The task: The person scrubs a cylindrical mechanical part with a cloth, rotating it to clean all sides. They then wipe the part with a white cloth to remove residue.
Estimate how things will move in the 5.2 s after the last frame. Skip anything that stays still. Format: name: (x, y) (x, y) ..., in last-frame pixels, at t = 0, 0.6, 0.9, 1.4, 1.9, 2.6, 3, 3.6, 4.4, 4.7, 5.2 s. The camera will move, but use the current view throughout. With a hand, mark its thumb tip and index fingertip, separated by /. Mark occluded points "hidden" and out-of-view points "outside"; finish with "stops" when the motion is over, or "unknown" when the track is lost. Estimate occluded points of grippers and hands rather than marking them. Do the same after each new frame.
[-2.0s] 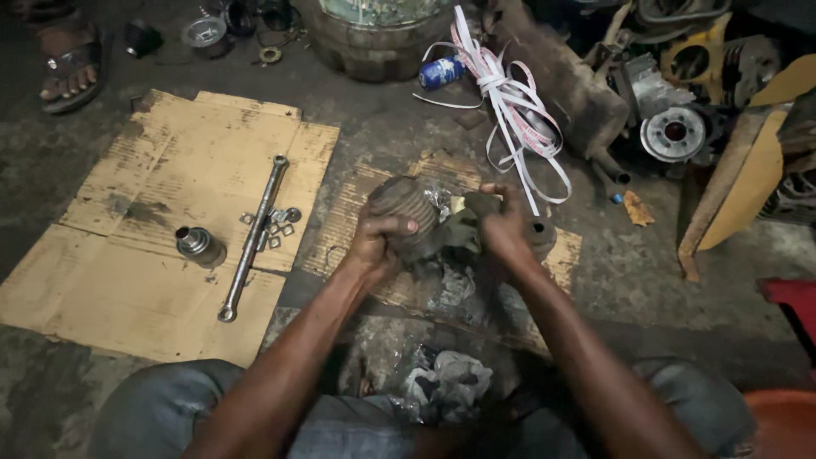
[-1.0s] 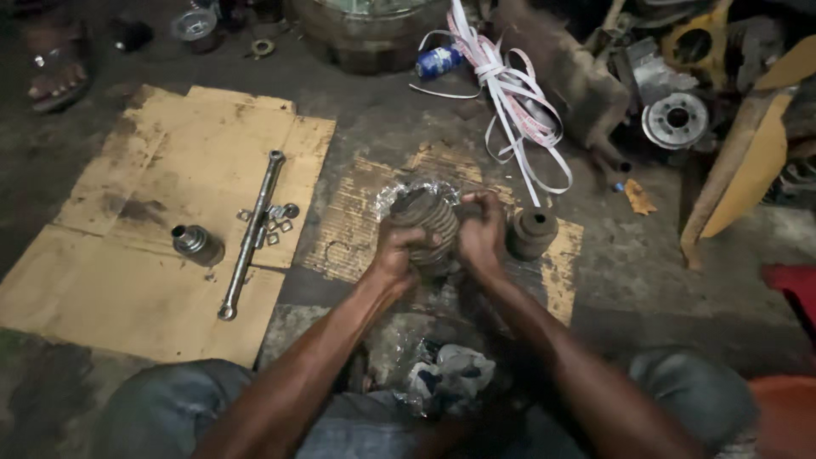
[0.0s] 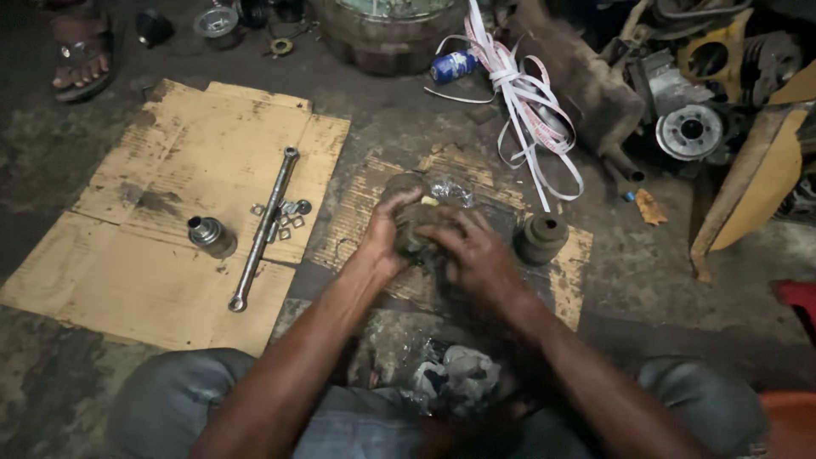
ribbed black rubber boot: (408, 208) (407, 204) (418, 215) (407, 203) (409, 195) (404, 201) (417, 212) (424, 213) (404, 198) (394, 205) (403, 218)
dark greasy rag: (426, 229) (435, 228) (462, 225) (465, 233) (476, 222) (471, 204) (455, 224) (458, 232) (463, 274) (462, 235) (437, 232)
left hand: (415, 189)/(432, 200) (417, 191)/(432, 193) (414, 197)/(425, 195) (403, 188)/(422, 186) (399, 178)/(417, 173) (395, 186)/(405, 177) (418, 187)/(434, 185) (425, 199)/(431, 189) (422, 200)/(399, 160) (387, 183)/(399, 181) (416, 201)/(434, 201)
right hand: (453, 255)/(422, 230) (435, 253)/(423, 232) (475, 222)/(466, 208) (484, 232)/(459, 214) (499, 219)/(480, 199) (466, 224)/(472, 191) (464, 221)/(459, 197) (456, 227)/(454, 220) (473, 244)/(453, 241) (482, 212)/(478, 200) (439, 242)/(446, 211)

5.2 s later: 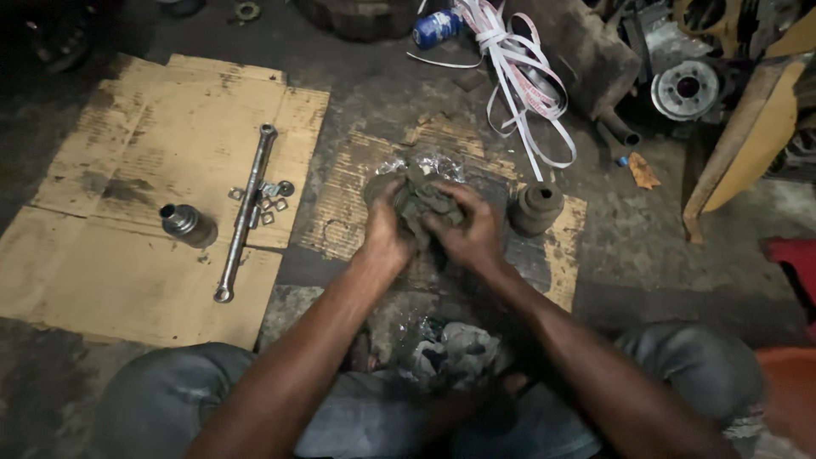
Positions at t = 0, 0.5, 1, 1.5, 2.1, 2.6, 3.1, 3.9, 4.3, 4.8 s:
ribbed black rubber boot: (388, 195) (409, 194) (425, 212) (420, 207) (432, 233) (452, 230) (384, 180) (401, 189) (398, 192) (369, 175)
dark greasy rag: (423, 208) (468, 196) (460, 219) (457, 208) (465, 245) (497, 201) (481, 206) (431, 224) (433, 217) (488, 222)
left hand: (400, 177)/(419, 176) (410, 176)/(418, 163) (441, 203)/(452, 202) (443, 201)/(413, 176) (457, 249)/(471, 219) (457, 249)/(429, 184) (354, 142)/(386, 142) (393, 160)/(408, 159) (382, 167)/(396, 164) (350, 159)/(364, 149)
right hand: (426, 218)/(432, 185) (470, 186)/(468, 177) (456, 185)/(463, 189) (460, 185)/(451, 199) (434, 211)/(421, 194) (500, 157)/(493, 139) (468, 180)/(467, 169) (453, 237)/(424, 204) (425, 225)/(424, 222) (478, 192)/(456, 192)

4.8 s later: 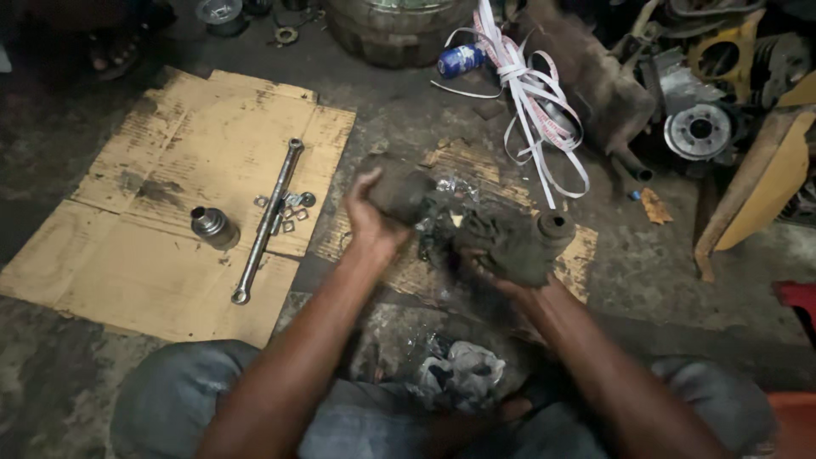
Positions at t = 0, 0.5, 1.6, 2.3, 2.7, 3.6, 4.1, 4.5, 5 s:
ribbed black rubber boot: (395, 189) (385, 188) (415, 210) (443, 213) (447, 209) (446, 199) (446, 207) (450, 205) (454, 193)
dark greasy rag: (505, 242) (494, 225) (438, 223) (470, 246) (466, 243) hidden hidden hidden hidden
left hand: (380, 172)/(391, 164) (355, 162)/(378, 163) (395, 180)/(429, 183) (437, 196)/(447, 198) (453, 196)/(457, 185) (422, 163)/(439, 167) (448, 189)/(459, 175) (449, 168)/(447, 172) (436, 162)/(452, 161)
right hand: (497, 213)/(476, 211) (501, 229)/(496, 173) (435, 257)/(431, 213) (471, 253)/(474, 250) (438, 267)/(439, 233) (437, 264)/(437, 240) (455, 275)/(449, 249) (440, 257)/(433, 217) (448, 252)/(440, 219)

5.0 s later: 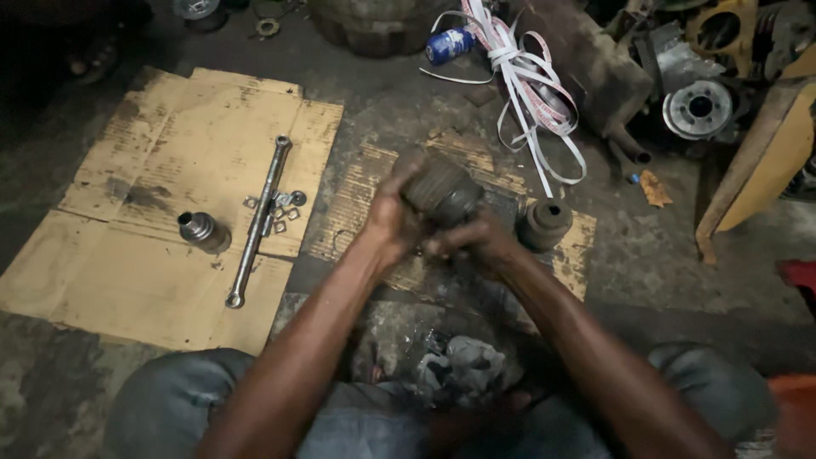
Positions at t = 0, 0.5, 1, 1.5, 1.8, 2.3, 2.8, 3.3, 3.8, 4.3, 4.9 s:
ribbed black rubber boot: (440, 189) (436, 200) (430, 211) (430, 208) (410, 199) (371, 186) (367, 187) (376, 191) (364, 193) (360, 205) (343, 225)
ribbed black rubber boot: (543, 224) (543, 224) (543, 224) (543, 224) (543, 224) (543, 224) hidden hidden hidden (544, 226) (496, 222)
dark greasy rag: hidden hidden hidden hidden (433, 223) (440, 232) (463, 229) (459, 228) (467, 202) (460, 219) (460, 219)
left hand: (418, 159)/(436, 156) (434, 178)/(448, 164) (431, 182)/(429, 174) (437, 172)/(423, 170) (411, 168)/(415, 161) (333, 148)/(366, 147) (334, 162)/(373, 160) (339, 160)/(381, 157) (351, 163)/(360, 161) (392, 212)/(347, 177) (488, 223)/(464, 181)
right hand: (436, 250)/(428, 215) (450, 266)/(433, 248) (424, 274)/(413, 240) (429, 261)/(424, 246) (436, 231)/(435, 224) (474, 214)/(477, 223) (501, 226)/(483, 203) (496, 236)/(474, 209) (487, 215)/(480, 190) (547, 232)/(563, 165) (523, 200)/(526, 157)

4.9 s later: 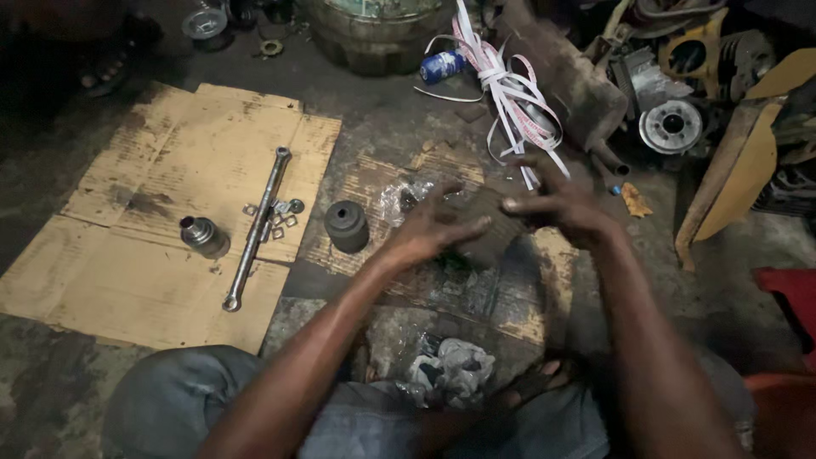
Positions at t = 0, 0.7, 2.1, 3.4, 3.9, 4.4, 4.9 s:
ribbed black rubber boot: (486, 224) (444, 222) (443, 223) (406, 223) (414, 245) (432, 254) (443, 300)
stained white cloth: (458, 368) (458, 368) (458, 368) (435, 342) (442, 337) (431, 347) (497, 223)
left hand: (479, 224)/(456, 188) (424, 184)/(453, 204) (464, 257)/(452, 196) (425, 235)/(393, 201) (431, 249)/(423, 237) (434, 256)/(448, 258) (452, 292)/(455, 285)
right hand: (511, 205)/(514, 166) (469, 206)/(458, 195) (467, 199)/(452, 211) (446, 345)/(447, 330) (440, 327)/(434, 322) (430, 317)/(426, 316) (554, 145)/(529, 154)

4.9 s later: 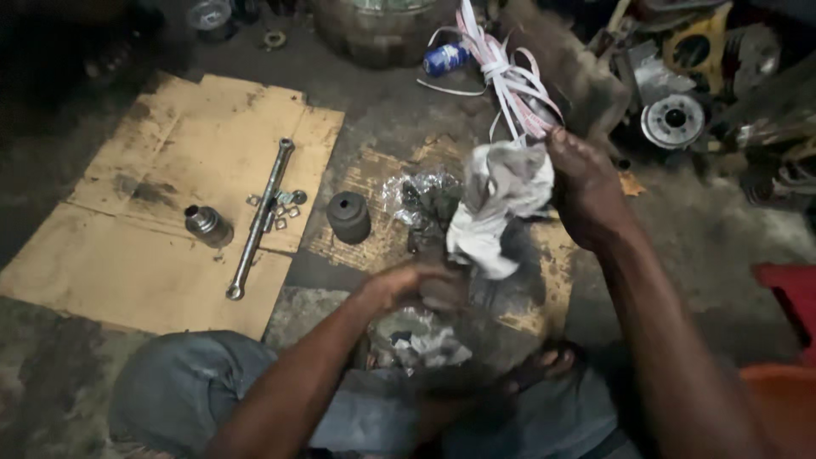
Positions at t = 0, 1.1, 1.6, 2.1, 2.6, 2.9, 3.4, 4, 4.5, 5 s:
ribbed black rubber boot: (441, 286) (413, 198) (429, 207) (436, 238) (432, 226) (437, 227) (433, 202) (415, 248) (416, 237) (421, 236)
stained white cloth: (497, 204) (608, 236) (584, 264) stops
left hand: (450, 278)/(454, 272) (431, 238)/(414, 172) (444, 251)/(439, 187) (445, 210)/(458, 223) (433, 206)/(448, 214) (443, 216)/(455, 226) (453, 242)/(446, 183) (394, 286)/(419, 213) (402, 274)/(439, 216) (405, 261)/(420, 207)
right hand: (556, 130)/(531, 139) (636, 148)/(653, 149) (459, 222)/(452, 185) (457, 221)/(470, 186) (444, 271)/(446, 183) (451, 252)/(458, 191) (460, 243)/(466, 206) (481, 193)/(410, 229) (492, 217)/(432, 231) (438, 284)/(437, 244)

